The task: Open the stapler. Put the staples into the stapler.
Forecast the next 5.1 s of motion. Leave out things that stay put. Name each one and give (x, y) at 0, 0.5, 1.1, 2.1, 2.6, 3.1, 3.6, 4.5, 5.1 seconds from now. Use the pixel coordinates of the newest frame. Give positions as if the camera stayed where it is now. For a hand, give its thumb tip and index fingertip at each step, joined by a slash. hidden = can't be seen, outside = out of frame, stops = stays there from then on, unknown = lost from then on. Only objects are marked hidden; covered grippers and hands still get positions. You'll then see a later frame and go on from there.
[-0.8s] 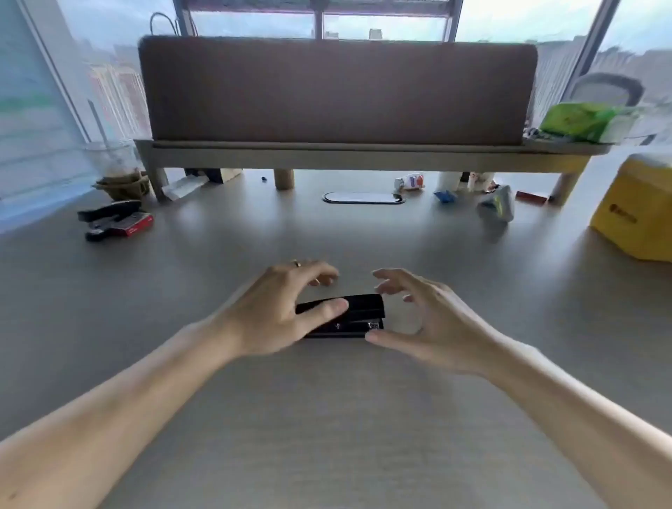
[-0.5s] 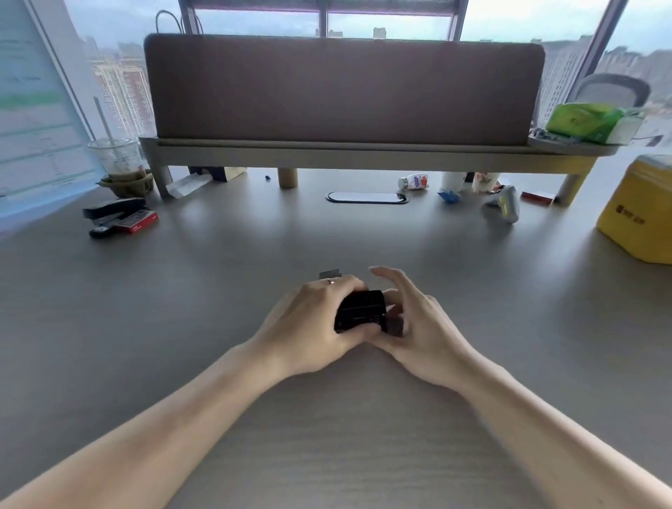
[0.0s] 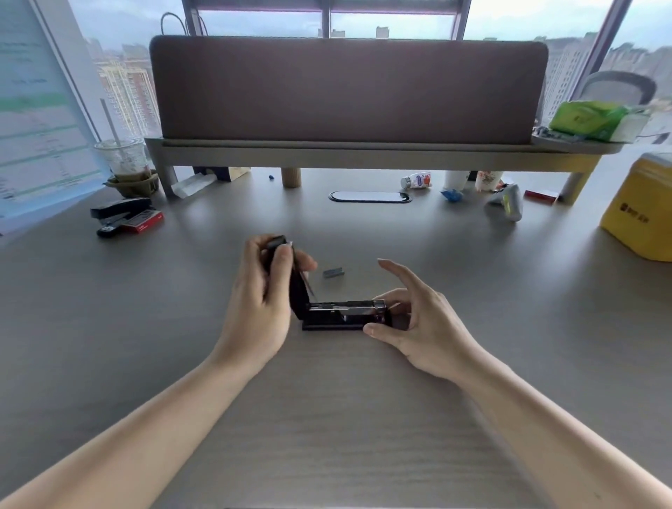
black stapler: (336, 313) (335, 315) (336, 315) (334, 325) (334, 325) (334, 325) (339, 329) (343, 331) (345, 332)
strip of silver staples: (333, 273) (333, 273) (333, 273) (337, 270) (346, 268) (345, 268) (355, 297) (356, 313) (358, 314)
left hand: (283, 249)/(288, 256) (264, 281)/(277, 260) (308, 319)/(308, 308) (338, 277)/(335, 265) (344, 273)/(340, 263) (336, 265)/(334, 267) (353, 308)/(357, 301) (349, 315)/(353, 312) (353, 316)/(358, 315)
right hand: (362, 329)/(375, 259) (365, 329)/(371, 264) (366, 328)/(371, 273) (396, 274)/(377, 279) (352, 253)/(346, 274) (355, 264)/(353, 273) (363, 321)/(365, 293) (368, 327)/(374, 320) (368, 327)/(374, 319)

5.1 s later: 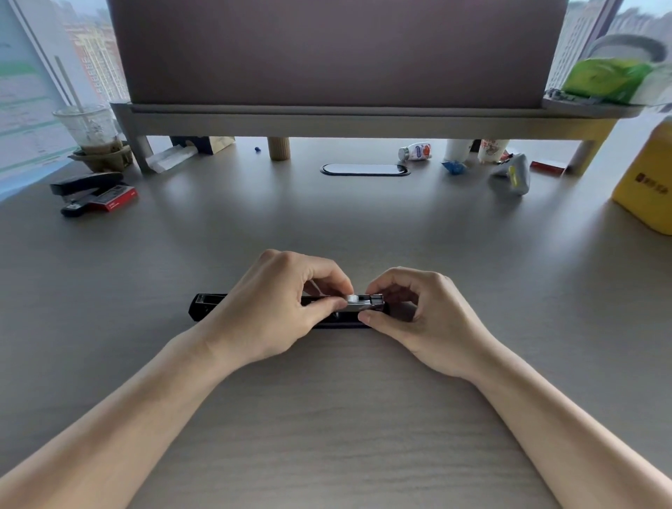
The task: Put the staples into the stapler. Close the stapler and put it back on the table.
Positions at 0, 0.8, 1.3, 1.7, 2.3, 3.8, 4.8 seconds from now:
black stapler: (338, 318) (345, 313) (326, 310) (324, 304) (347, 300) (340, 300) (305, 186)
left hand: (347, 302)/(352, 301) (342, 309)/(339, 302) (265, 327)/(273, 307) (308, 286)/(312, 232) (367, 239)/(343, 290) (333, 312)/(321, 287) (301, 193)/(288, 182)
right hand: (364, 313)/(370, 304) (363, 314)/(370, 304) (362, 315)/(367, 301) (360, 314)/(368, 306) (361, 310)/(371, 303) (358, 324)/(364, 265) (340, 263)/(346, 253)

